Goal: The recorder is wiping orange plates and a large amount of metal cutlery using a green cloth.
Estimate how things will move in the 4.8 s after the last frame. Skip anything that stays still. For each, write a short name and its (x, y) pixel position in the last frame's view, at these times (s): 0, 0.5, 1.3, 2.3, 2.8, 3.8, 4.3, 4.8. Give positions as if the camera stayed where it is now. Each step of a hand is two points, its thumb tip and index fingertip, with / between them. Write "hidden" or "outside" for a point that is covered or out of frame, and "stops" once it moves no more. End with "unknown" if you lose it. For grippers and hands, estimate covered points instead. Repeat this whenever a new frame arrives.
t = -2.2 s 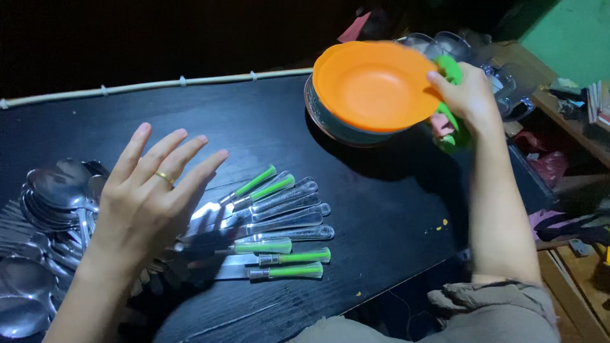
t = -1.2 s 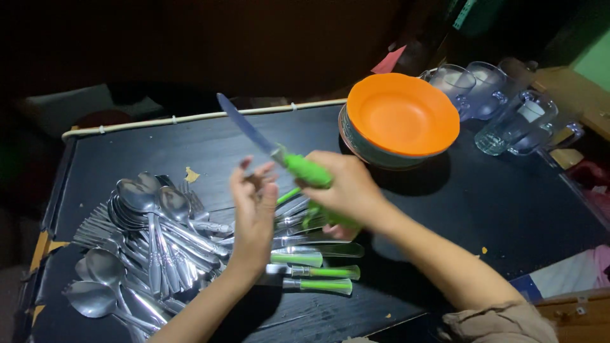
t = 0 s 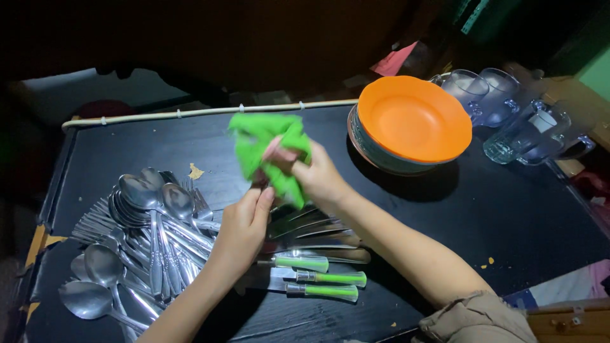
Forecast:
green cloth: (270, 152) (268, 149) (273, 166) (272, 181) (284, 147) (348, 212) (572, 223) (576, 224)
green-handled knife: (261, 185) (257, 183) (258, 154) (199, 168) (266, 186) (375, 191) (557, 209) (563, 214)
left hand: (269, 193)/(265, 207) (265, 190)/(264, 206) (229, 172)/(219, 152) (209, 162)/(214, 149) (269, 193)/(250, 179) (305, 229)/(286, 195) (289, 230)/(288, 203) (293, 224)/(297, 204)
right hand: (280, 159)/(271, 153) (277, 150)/(267, 142) (252, 189)/(252, 158) (253, 177)/(251, 168) (279, 141)/(269, 124) (321, 206)/(321, 195) (542, 224)/(562, 214) (549, 222)/(566, 204)

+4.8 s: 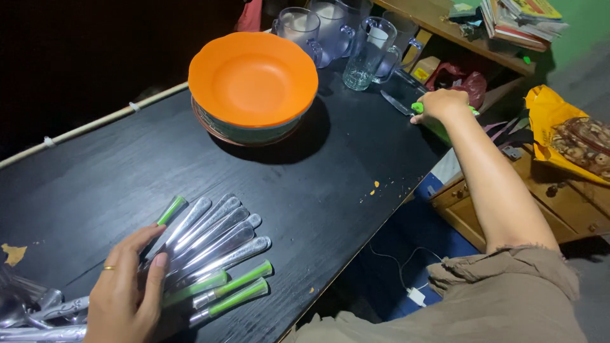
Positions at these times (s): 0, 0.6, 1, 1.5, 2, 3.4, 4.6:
green cloth: (429, 119) (431, 113) (407, 117) (175, 204) (152, 225) (118, 171) (114, 268)
green-handled knife: (156, 227) (156, 227) (156, 227) (143, 239) (87, 232) (50, 232) (5, 279)
left hand: (164, 255)/(159, 230) (163, 253)/(158, 229) (155, 253)/(149, 228) (93, 250)/(85, 238) (89, 252)/(77, 217) (8, 257)/(97, 258) outside
right hand: (411, 126)/(418, 105) (409, 119)/(420, 98) (375, 116)/(387, 108) (173, 216)/(154, 212) (127, 246)/(122, 227) (120, 165)/(99, 151) (75, 282)/(66, 281)

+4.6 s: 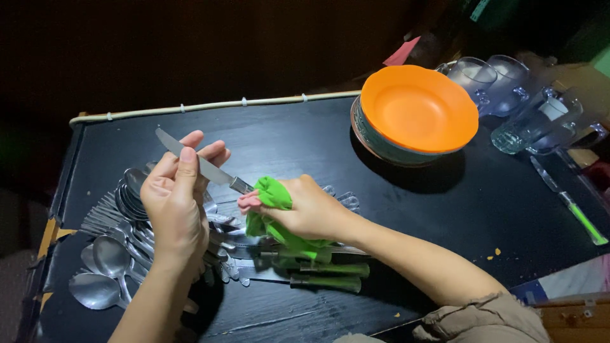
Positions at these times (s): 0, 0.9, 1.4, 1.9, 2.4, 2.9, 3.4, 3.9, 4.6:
green cloth: (274, 212) (297, 150) (340, 107) (323, 200) (594, 235) (589, 219) (539, 212) (335, 242) (315, 182)
green-handled knife: (238, 185) (283, 183) (278, 181) (308, 193) (573, 212) (570, 206) (569, 204) stops
green-handled knife: (270, 254) (270, 254) (270, 254) (270, 254) (270, 254) (270, 254) (270, 254) (272, 254) (229, 168)
left hand: (187, 150)/(200, 136) (281, 194)/(283, 207) (275, 193)/(288, 201) (291, 208)/(298, 181) (282, 206)/(291, 195) (282, 202)/(291, 193) (281, 204)/(291, 197) (276, 200)/(283, 193) (243, 181)/(255, 178)
right hand: (252, 209)/(243, 205) (298, 139)/(285, 132) (349, 98)/(339, 84) (307, 215)/(312, 196) (563, 234)/(587, 223) (573, 220)/(591, 217) (514, 205)/(529, 200) (328, 261)/(324, 248) (292, 161)/(294, 148)

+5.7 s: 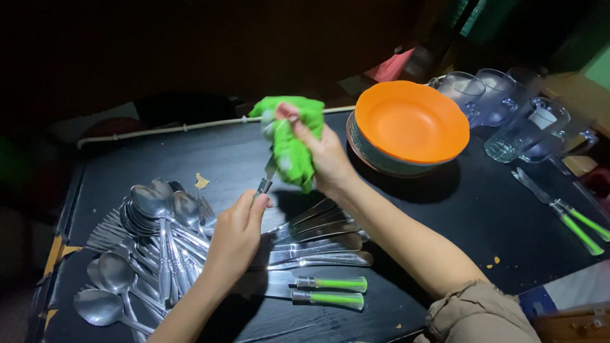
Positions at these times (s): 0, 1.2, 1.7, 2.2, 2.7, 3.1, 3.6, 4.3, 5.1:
green cloth: (289, 136) (270, 220) (273, 206) (271, 187) (343, 102) (323, 228) (570, 231) (580, 236) (523, 210)
green-handled knife: (265, 186) (241, 182) (235, 173) (256, 177) (271, 190) (307, 195) (564, 202) (569, 205) (548, 214)
left hand: (262, 198)/(265, 203) (190, 165)/(199, 147) (242, 185)/(248, 178) (261, 203)/(272, 201) (266, 200)/(272, 201) (291, 229)/(276, 202) (317, 255)/(320, 243) (315, 254)/(318, 240) (300, 243)/(304, 230)
right hand: (297, 121)/(282, 109) (249, 211)/(241, 215) (267, 176)/(252, 173) (269, 169)/(260, 164) (346, 89)/(334, 82) (302, 215)/(298, 207) (549, 223)/(551, 211) (546, 219)/(572, 206) (500, 207)/(503, 194)

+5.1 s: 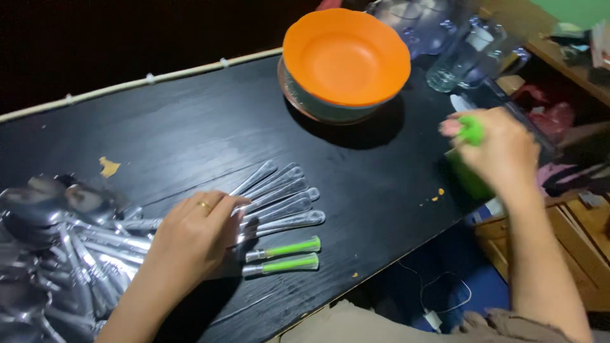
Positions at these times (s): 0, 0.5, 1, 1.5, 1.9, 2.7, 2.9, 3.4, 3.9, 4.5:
green cloth: (469, 143) (312, 229) (249, 170) (199, 137) (203, 129) (210, 203) (220, 220) (221, 207) (232, 200) (496, 148)
green-handled knife: (255, 255) (266, 229) (166, 163) (197, 160) (195, 174) (161, 174) (150, 189) (150, 181) (174, 187) (479, 134)
left hand: (239, 217)/(242, 203) (150, 179)/(143, 153) (172, 180)/(189, 168) (204, 195)/(202, 180) (200, 194)/(196, 179) (122, 163)/(127, 133) (85, 159)/(116, 147) (76, 158)/(101, 146) (91, 170)/(120, 159) (237, 229)/(224, 185)
right hand: (448, 143)/(450, 128) (305, 245)/(292, 228) (220, 153)/(214, 152) (198, 118)/(183, 108) (204, 107)/(188, 103) (181, 191)/(168, 179) (183, 214)/(170, 213) (187, 201)/(182, 197) (234, 199)/(198, 165) (482, 151)/(497, 142)

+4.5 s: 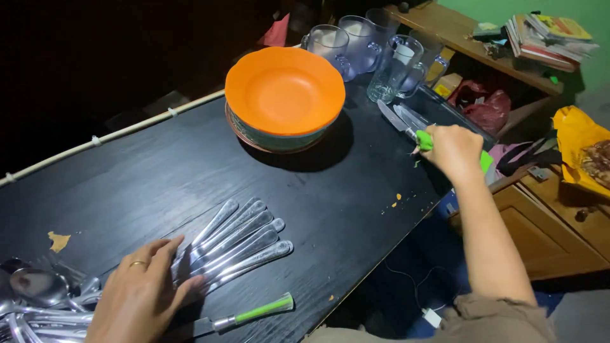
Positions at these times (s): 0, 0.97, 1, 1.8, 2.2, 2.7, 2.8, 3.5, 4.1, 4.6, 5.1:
green cloth: (429, 145) (435, 142) (433, 142) (249, 227) (153, 174) (138, 217) (138, 231) (163, 124) (168, 247) (158, 281) (189, 261)
green-handled knife: (412, 135) (411, 138) (410, 137) (396, 147) stops
green-handled knife: (224, 323) (224, 323) (224, 323) (203, 209) (119, 221) (143, 213) (142, 223) (139, 222) (138, 212) (113, 250) (48, 253)
left hand: (200, 277)/(180, 235) (186, 289)/(165, 257) (186, 289)/(164, 258) (122, 237)/(133, 212) (119, 231)/(146, 225) (148, 250)/(133, 231) (149, 252)/(134, 232) (135, 238)/(107, 228) (57, 229)/(51, 196) (43, 231)/(73, 223) outside
right hand: (418, 149)/(428, 140) (431, 150)/(437, 141) (427, 150)/(435, 141) (231, 256)/(222, 240) (134, 182)/(134, 165) (126, 206)/(113, 207) (128, 212)/(116, 214) (164, 97)/(149, 92) (135, 220)/(137, 229) (110, 265)/(126, 275) (144, 264)/(148, 263)

